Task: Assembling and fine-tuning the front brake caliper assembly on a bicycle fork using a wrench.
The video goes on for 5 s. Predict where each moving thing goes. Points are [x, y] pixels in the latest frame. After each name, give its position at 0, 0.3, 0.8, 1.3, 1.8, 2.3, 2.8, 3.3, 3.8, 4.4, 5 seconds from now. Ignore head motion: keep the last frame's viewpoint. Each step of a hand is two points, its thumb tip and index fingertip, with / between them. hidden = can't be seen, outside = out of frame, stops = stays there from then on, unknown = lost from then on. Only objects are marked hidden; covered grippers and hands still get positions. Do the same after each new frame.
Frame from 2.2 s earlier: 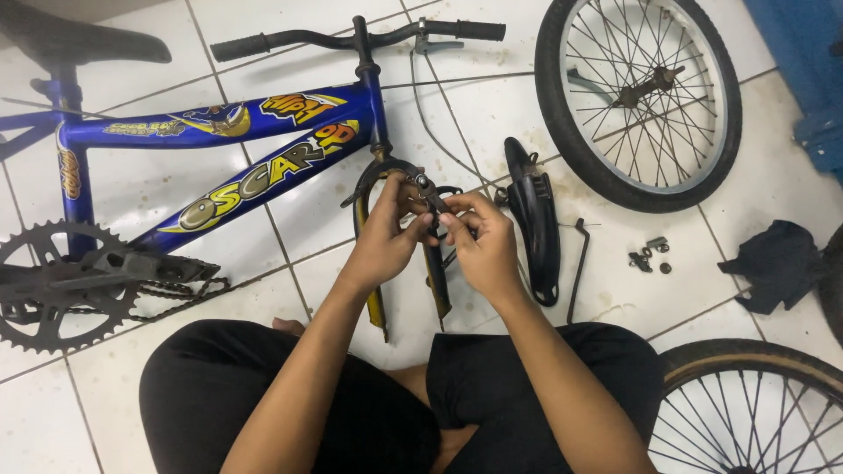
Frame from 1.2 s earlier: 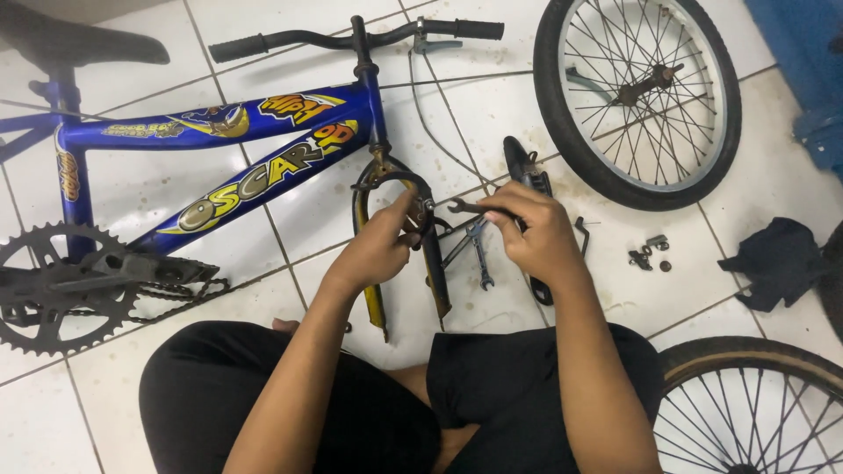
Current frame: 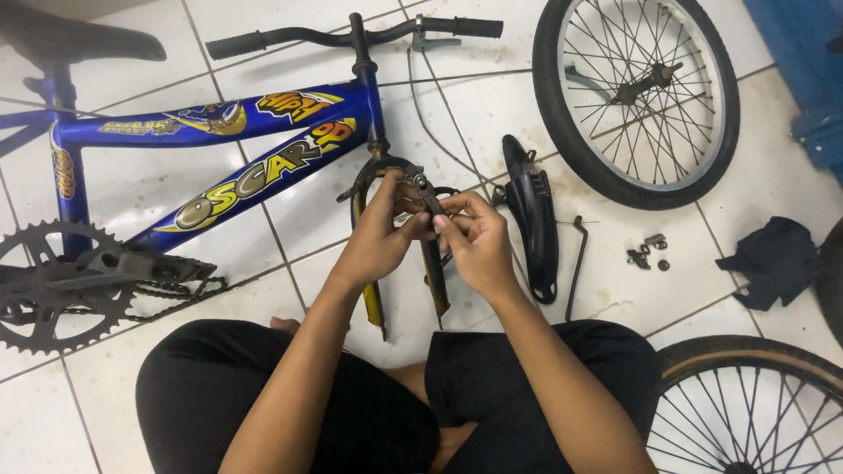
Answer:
dark open-end wrench: [436, 209] [439, 209] [442, 212] [455, 215] [482, 201] [430, 210] [439, 207] [461, 211] [438, 205] [437, 208] [456, 214]
right hand: [440, 219]/[439, 208] [443, 219]/[441, 209] [446, 221]/[444, 211] [455, 221]/[450, 210] [487, 203]/[474, 195] [432, 223]/[431, 210] [442, 217]/[440, 206] [465, 214]/[454, 211] [446, 219]/[443, 207] [440, 218]/[439, 210] [462, 217]/[453, 209]

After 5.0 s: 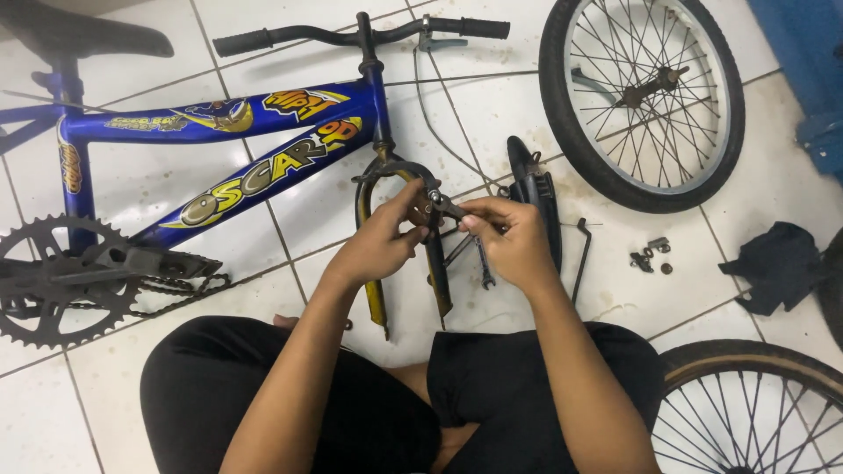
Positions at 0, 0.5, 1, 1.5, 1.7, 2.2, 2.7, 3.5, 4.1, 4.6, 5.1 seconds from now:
dark open-end wrench: [460, 215] [457, 211] [443, 208] [444, 210] [447, 209] [470, 220] [477, 210] [456, 213] [473, 206] [442, 208] [459, 212]
left hand: [420, 230]/[431, 187] [417, 218]/[419, 177] [430, 220]/[421, 181] [434, 218]/[426, 181] [433, 221]/[429, 183] [422, 236]/[440, 199] [424, 224]/[425, 189] [424, 227]/[432, 191] [427, 220]/[428, 184] [430, 218]/[426, 183] [425, 227]/[430, 185]
right hand: [465, 217]/[457, 210] [463, 218]/[455, 206] [446, 216]/[444, 206] [447, 217]/[444, 208] [452, 215]/[448, 206] [482, 223]/[467, 219] [480, 217]/[471, 207] [463, 217]/[455, 210] [475, 210]/[466, 199] [444, 217]/[442, 208] [464, 215]/[456, 210]

